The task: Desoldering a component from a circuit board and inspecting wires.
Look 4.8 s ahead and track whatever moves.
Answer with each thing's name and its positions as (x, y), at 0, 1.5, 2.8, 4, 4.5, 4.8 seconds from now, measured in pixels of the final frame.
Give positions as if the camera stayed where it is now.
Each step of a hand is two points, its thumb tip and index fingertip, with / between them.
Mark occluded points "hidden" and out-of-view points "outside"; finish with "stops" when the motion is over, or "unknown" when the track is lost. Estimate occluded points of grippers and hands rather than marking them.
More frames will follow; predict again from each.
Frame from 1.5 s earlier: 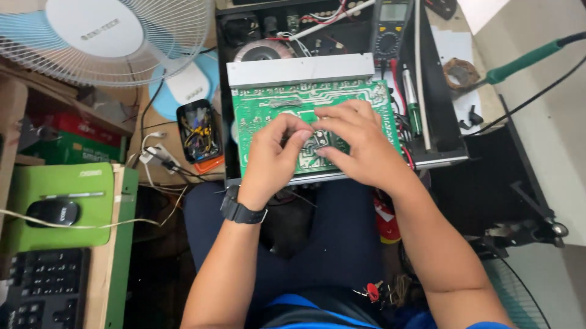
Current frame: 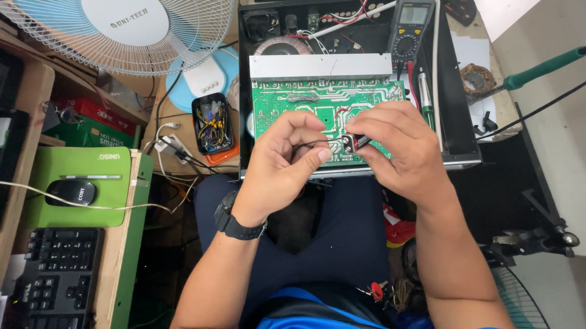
9V battery with black wire leads: (353, 143) (278, 168) (258, 187) (272, 219) (258, 216) (241, 229)
left hand: (329, 152)/(323, 126) (257, 153)/(269, 153) (243, 174)/(253, 180) (215, 192)/(245, 187) (241, 189)/(241, 172) (202, 182)/(214, 184)
right hand: (349, 149)/(347, 128) (313, 155)/(304, 160) (269, 186)/(261, 191) (293, 189)/(288, 201) (259, 184)/(249, 196) (268, 180)/(258, 194)

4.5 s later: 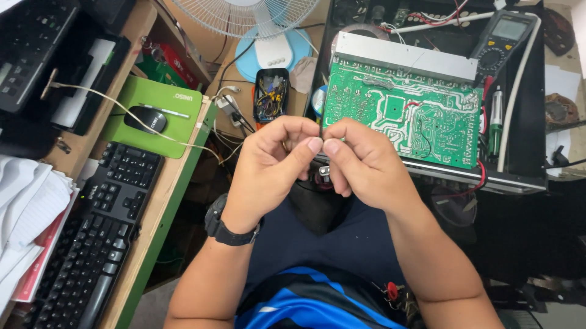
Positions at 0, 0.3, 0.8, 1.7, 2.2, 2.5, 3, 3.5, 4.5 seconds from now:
9V battery with black wire leads: (324, 173) (307, 180) (323, 175) (296, 172) (299, 170) (218, 212) (56, 283) (20, 283) outside
coil of red and black wire: hidden hidden hidden hidden hidden hidden hidden (150, 280) (208, 192)
left hand: (317, 143)/(320, 128) (286, 126)/(294, 133) (327, 145)/(328, 150) (278, 120)/(287, 110) (273, 136)/(273, 127) (195, 151)/(191, 148) outside (132, 301)/(131, 293) outside
right hand: (333, 144)/(319, 154) (343, 142)/(330, 152) (341, 145)/(336, 159) (330, 129)/(326, 124) (289, 143)/(303, 130) (288, 139)/(288, 139) (265, 173)/(264, 179) (214, 247)/(184, 236) (212, 185)/(204, 162)

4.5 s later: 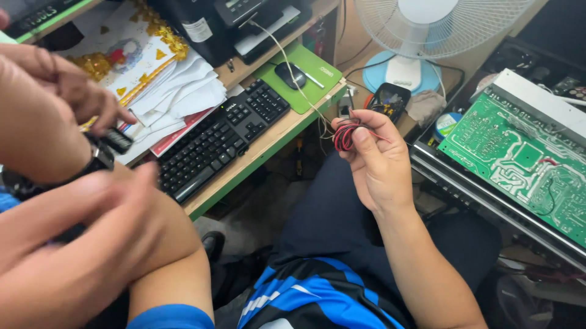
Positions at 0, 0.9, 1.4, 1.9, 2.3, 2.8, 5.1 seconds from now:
coil of red and black wire: (346, 136) (405, 169) (442, 184) (470, 177) (485, 182) (545, 220) outside
left hand: (70, 99)/(59, 101) (403, 153)/(407, 145) (439, 155)/(449, 158) (456, 163)/(458, 149) (473, 167)/(468, 144) (541, 201)/(547, 184) (569, 186)/outside
right hand: (357, 130)/(354, 114) (410, 164)/(418, 154) (463, 180)/(463, 171) (487, 176)/(488, 174) (502, 182)/(502, 181) (569, 223)/(573, 218) outside

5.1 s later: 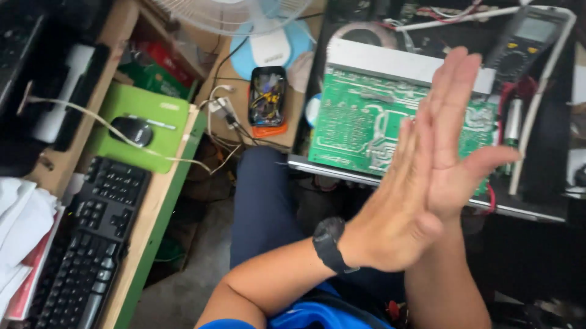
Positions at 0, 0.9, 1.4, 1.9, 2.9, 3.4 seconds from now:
bundle of silver solder wire: (377, 96) (377, 96) (390, 137) (405, 186) (349, 167) (351, 168)
short black wire piece: hidden hidden hidden hidden (439, 156) (431, 148)
left hand: (430, 214)/(425, 126) (305, 137)/(310, 131) (364, 99)/(364, 103) (394, 176)/(397, 187) (357, 165)/(360, 173) (358, 169)/(361, 175)
right hand: (505, 154)/(469, 61) (428, 139)/(418, 137) (430, 115)/(424, 109) (418, 171)/(410, 165) (429, 160)/(424, 151) (433, 154)/(428, 151)

